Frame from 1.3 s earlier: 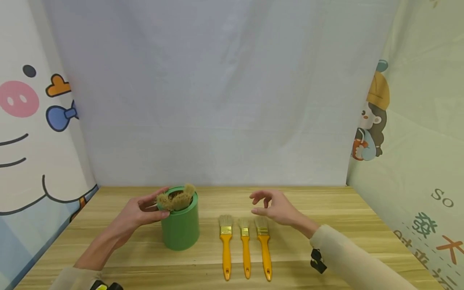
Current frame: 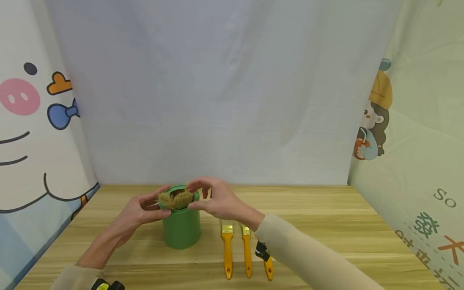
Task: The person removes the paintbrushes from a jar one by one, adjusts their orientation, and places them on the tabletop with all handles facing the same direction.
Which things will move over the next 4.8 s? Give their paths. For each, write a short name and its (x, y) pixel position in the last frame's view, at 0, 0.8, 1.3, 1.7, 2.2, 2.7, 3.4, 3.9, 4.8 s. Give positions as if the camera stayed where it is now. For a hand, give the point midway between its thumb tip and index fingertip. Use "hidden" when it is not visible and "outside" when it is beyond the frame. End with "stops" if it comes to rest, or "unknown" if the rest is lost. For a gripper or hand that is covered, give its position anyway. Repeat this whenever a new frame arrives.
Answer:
wide paintbrush with yellow handle: (182, 201) (181, 200) (183, 197) (183, 196) (183, 196) (186, 191) (186, 177) (197, 167) (239, 193)
right hand: (187, 195) (185, 196) (185, 192) (186, 191) (186, 188) (188, 176) (189, 154) (200, 143) (240, 170)

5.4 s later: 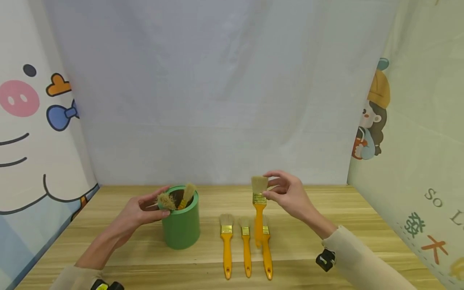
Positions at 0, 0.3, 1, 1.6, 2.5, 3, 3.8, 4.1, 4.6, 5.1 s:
wide paintbrush with yellow handle: (260, 209) (272, 222) (288, 237) (286, 241) (287, 245) (286, 243) (286, 249) stops
right hand: (258, 183) (269, 192) (280, 206) (276, 213) (275, 215) (275, 215) (276, 210) (270, 203) (237, 202) (208, 193)

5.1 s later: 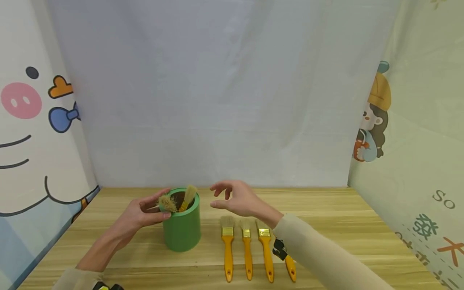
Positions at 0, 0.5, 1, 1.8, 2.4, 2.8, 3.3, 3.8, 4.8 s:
narrow paintbrush with yellow handle: (188, 199) (188, 199) (190, 197) (185, 194) (185, 196) (185, 194) (186, 191) (189, 181) (230, 186)
right hand: (209, 195) (193, 189) (186, 192) (180, 189) (183, 189) (184, 186) (185, 175) (188, 158) (228, 162)

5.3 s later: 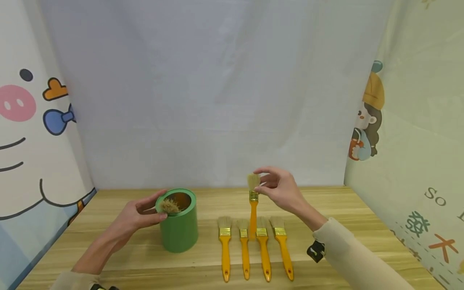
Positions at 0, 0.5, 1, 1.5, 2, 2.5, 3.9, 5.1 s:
narrow paintbrush with yellow handle: (254, 205) (276, 217) (295, 227) (301, 236) (302, 243) (300, 244) (296, 234) (296, 234)
right hand: (249, 179) (269, 189) (286, 197) (292, 206) (289, 214) (287, 216) (288, 210) (218, 205)

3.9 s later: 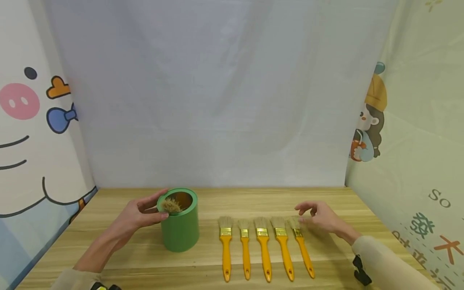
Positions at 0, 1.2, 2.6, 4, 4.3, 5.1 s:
wide paintbrush with yellow handle: (171, 207) (171, 207) (175, 198) (173, 196) (173, 195) (181, 194)
right hand: (289, 210) (220, 204) (179, 189) (174, 191) (172, 190) (180, 182)

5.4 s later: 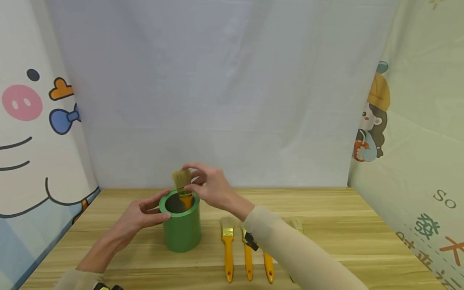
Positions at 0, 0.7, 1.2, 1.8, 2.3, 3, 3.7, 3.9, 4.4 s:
wide paintbrush with yellow handle: (185, 192) (189, 176) (213, 178) (254, 202) (284, 213) (322, 234) (325, 247) stops
right hand: (184, 177) (189, 153) (211, 155) (251, 176) (280, 185) (311, 201) (309, 216) stops

